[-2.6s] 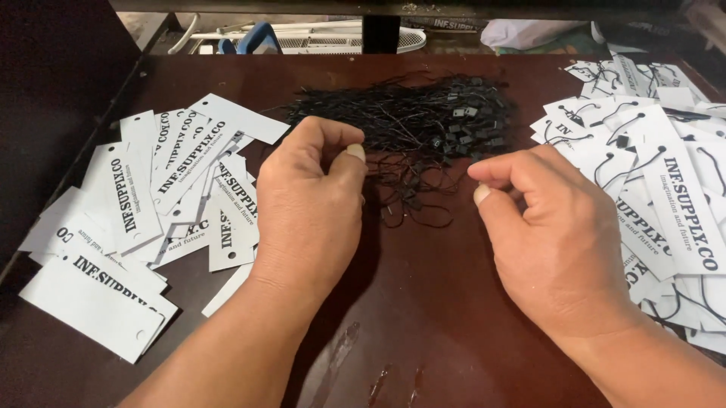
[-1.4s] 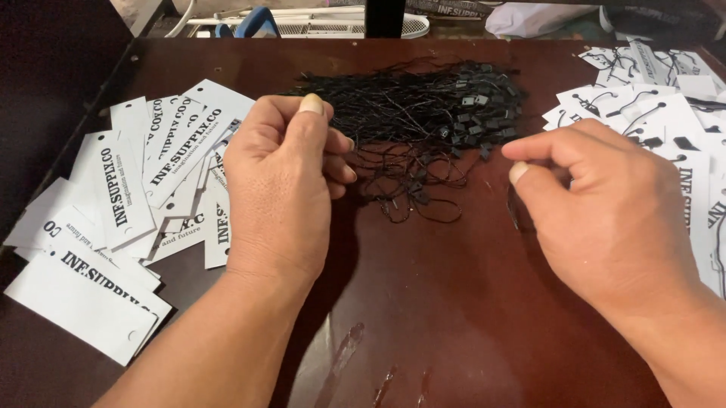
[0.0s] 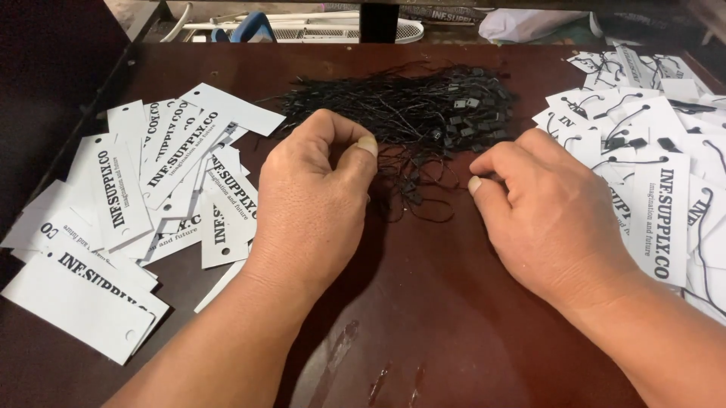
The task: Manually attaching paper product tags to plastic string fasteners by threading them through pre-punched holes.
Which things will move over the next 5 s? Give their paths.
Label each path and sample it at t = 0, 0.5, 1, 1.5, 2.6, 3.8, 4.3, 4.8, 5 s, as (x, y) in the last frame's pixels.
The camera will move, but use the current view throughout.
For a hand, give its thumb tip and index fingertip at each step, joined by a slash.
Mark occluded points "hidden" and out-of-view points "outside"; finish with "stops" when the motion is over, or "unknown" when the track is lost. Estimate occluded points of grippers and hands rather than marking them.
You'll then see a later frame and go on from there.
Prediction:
black string fastener: (463, 186) (469, 188) (507, 155) (591, 138) (463, 192) (490, 204) (488, 213) (469, 210) (470, 211)
left hand: (359, 151)/(371, 161) (388, 157)/(390, 159) (420, 145)/(421, 88) (439, 156)/(445, 164) (460, 197)/(450, 195) (462, 207)/(459, 226) (498, 208)/(481, 231) (454, 203)/(457, 235) (455, 206)/(455, 235)
right hand: (483, 181)/(480, 178) (483, 178)/(492, 191) (524, 152)/(525, 146) (637, 139)/(635, 126) (458, 196)/(454, 208) (506, 202)/(490, 190) (488, 196)/(471, 188) (485, 217)/(475, 201) (471, 219)/(474, 212)

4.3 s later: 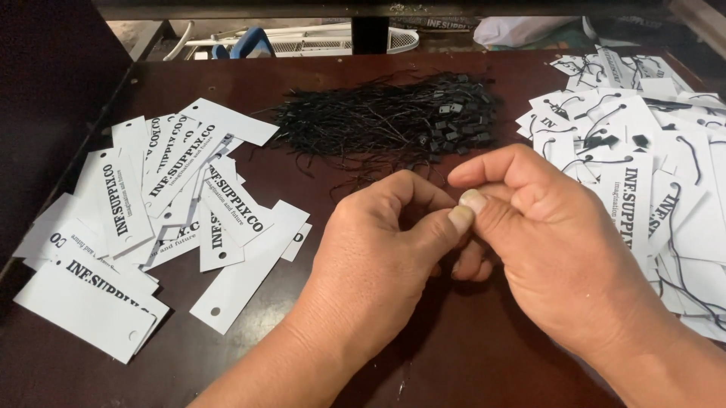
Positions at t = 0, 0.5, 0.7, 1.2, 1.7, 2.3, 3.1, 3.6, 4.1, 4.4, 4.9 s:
white printed paper tag: (184, 162) (184, 162) (184, 162) (184, 162) (184, 162) (179, 143) (238, 154) (378, 198) (434, 264) (439, 265) (494, 291)
black string fastener: (465, 213) (448, 211) (449, 212) (448, 223) (434, 244) (426, 240) (425, 240) (449, 231) (463, 203) stops
left hand: (471, 208)/(455, 230) (433, 204)/(437, 235) (433, 207)/(434, 235) (432, 208)/(431, 244) (302, 151)/(293, 143) (217, 167)/(176, 157) (214, 167)/(236, 135) (343, 198)/(332, 213) (412, 259)/(462, 226) (418, 283)/(470, 226) (448, 221)/(454, 222)
right hand: (467, 197)/(451, 190) (463, 217)/(454, 202) (452, 220)/(455, 213) (445, 228)/(450, 227) (463, 217)/(457, 224) (463, 219)/(457, 228) (462, 220)/(460, 228) (464, 221)/(462, 228) (475, 211)/(472, 216) (473, 212)/(470, 221) (474, 212)/(460, 219)

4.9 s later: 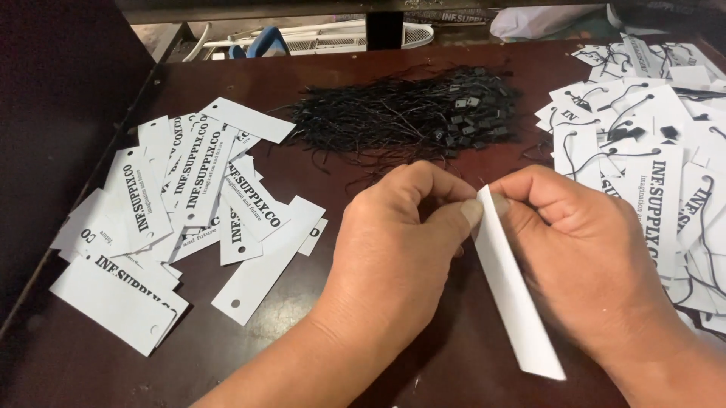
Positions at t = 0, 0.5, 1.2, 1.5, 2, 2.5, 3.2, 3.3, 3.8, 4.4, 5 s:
white printed paper tag: (513, 283) (502, 260) (544, 217) (573, 191) (626, 159) outside (703, 159) stops
black string fastener: (480, 195) (465, 193) (474, 170) (557, 138) (594, 149) (709, 122) hidden hidden hidden hidden hidden
left hand: (465, 213)/(472, 214) (442, 188)/(435, 202) (365, 171)/(356, 188) (389, 192)/(381, 212) (433, 227)/(443, 223) (303, 155)/(316, 152) (329, 167)/(340, 159) (330, 169)/(342, 161) (337, 172)/(348, 171) (346, 175)/(352, 180) (354, 183)/(358, 184)
right hand: (492, 205)/(478, 212) (496, 214)/(478, 212) (551, 166)/(568, 134) (592, 155)/(593, 124) (649, 148)/(653, 106) outside (462, 208)/(443, 192) (455, 211)/(435, 186) (430, 197)/(428, 190) (427, 190)/(413, 173) (423, 191)/(424, 190)

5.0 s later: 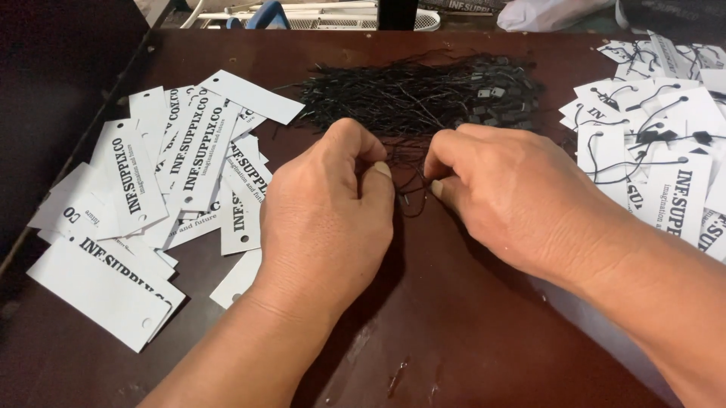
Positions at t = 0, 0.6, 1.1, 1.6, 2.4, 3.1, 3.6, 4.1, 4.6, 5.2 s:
white printed paper tag: (238, 280) (238, 280) (238, 280) (238, 280) (238, 280) (238, 280) (238, 280) (238, 280) (256, 229) (271, 186)
black string fastener: (424, 188) (425, 185) (435, 178) (438, 179) (526, 120) (513, 178) (474, 185) (468, 182) (463, 186) (463, 185)
left hand: (371, 172)/(374, 173) (377, 179)/(380, 176) (379, 180)/(380, 177) (389, 188)/(393, 182) (511, 144)/(494, 170) (468, 163)/(471, 158) (449, 176)/(457, 175) (462, 182)/(466, 166) (383, 166)/(364, 154) (273, 190)/(251, 175)
right hand: (441, 185)/(442, 184) (442, 184)/(456, 187) (472, 165)/(461, 156) (462, 168)/(446, 157) (531, 104)/(529, 97) (531, 196)/(513, 130) (497, 192)/(480, 193) (474, 202)/(481, 169) (482, 203)/(484, 215) (482, 202)/(486, 218)

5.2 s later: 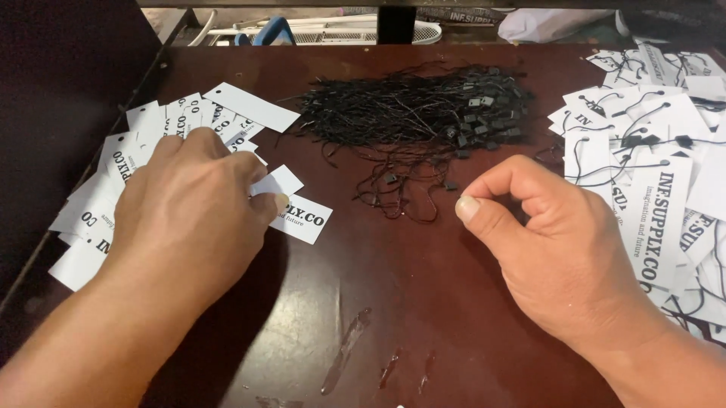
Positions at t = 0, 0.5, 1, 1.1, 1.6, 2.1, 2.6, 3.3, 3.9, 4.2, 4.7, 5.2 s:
white printed paper tag: (270, 190) (264, 202) (293, 143) (310, 138) (465, 157) (477, 204) (505, 184) (519, 198) (535, 266) (506, 252) (572, 176) (697, 175)
black string fastener: (451, 189) (455, 187) (453, 187) (453, 186) (516, 162) (530, 165) (534, 161) (530, 181) (514, 196) (483, 194) (530, 166) (658, 150)
left hand: (274, 196)/(254, 182) (282, 166)/(261, 176) (264, 113)/(248, 86) (270, 123)/(259, 69) (401, 166)/(385, 123) (457, 132)/(487, 193) (485, 192)/(516, 165) (503, 225)/(537, 188) (508, 198)/(489, 209) (457, 173)/(457, 193) (427, 156)/(416, 164) (562, 265)/(576, 264)
right hand: (471, 205)/(474, 220) (466, 209)/(470, 223) (463, 209)/(468, 224) (464, 208)/(468, 222) (527, 157)/(525, 178) (536, 167)/(542, 179) (549, 167)/(547, 177) (531, 189)/(535, 208) (515, 205)/(488, 211) (522, 213)/(520, 233) (610, 164)/(616, 183) outside

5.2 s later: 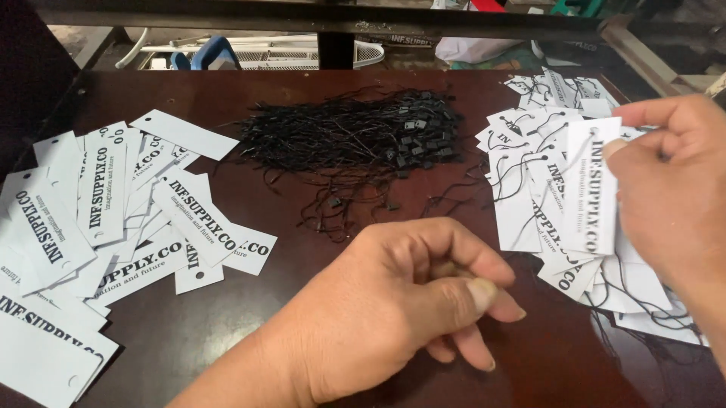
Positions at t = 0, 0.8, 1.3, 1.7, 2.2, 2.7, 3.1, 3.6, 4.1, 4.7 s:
white printed paper tag: (591, 187) (591, 204) stops
black string fastener: hidden (387, 202) (377, 206) (388, 202) (392, 205) (402, 200) (443, 176) (504, 162) (391, 227) (396, 225)
left hand: (486, 280)/(498, 277) (276, 148)/(288, 136) (295, 161)/(313, 150) (319, 172)/(338, 171) (332, 181)/(347, 185) (386, 218)/(409, 178) (389, 201)/(388, 211) (295, 171)/(310, 176) (386, 206)/(393, 177) (322, 167)/(313, 155)
right hand: (615, 143)/(618, 120) (413, 212)/(399, 201) (386, 208)/(396, 209) (395, 198)/(409, 200) (410, 208)/(411, 206) (420, 201)/(419, 193) (483, 153)/(474, 159) (555, 161)/(542, 159) (390, 238)/(381, 231) (403, 232)/(402, 247)

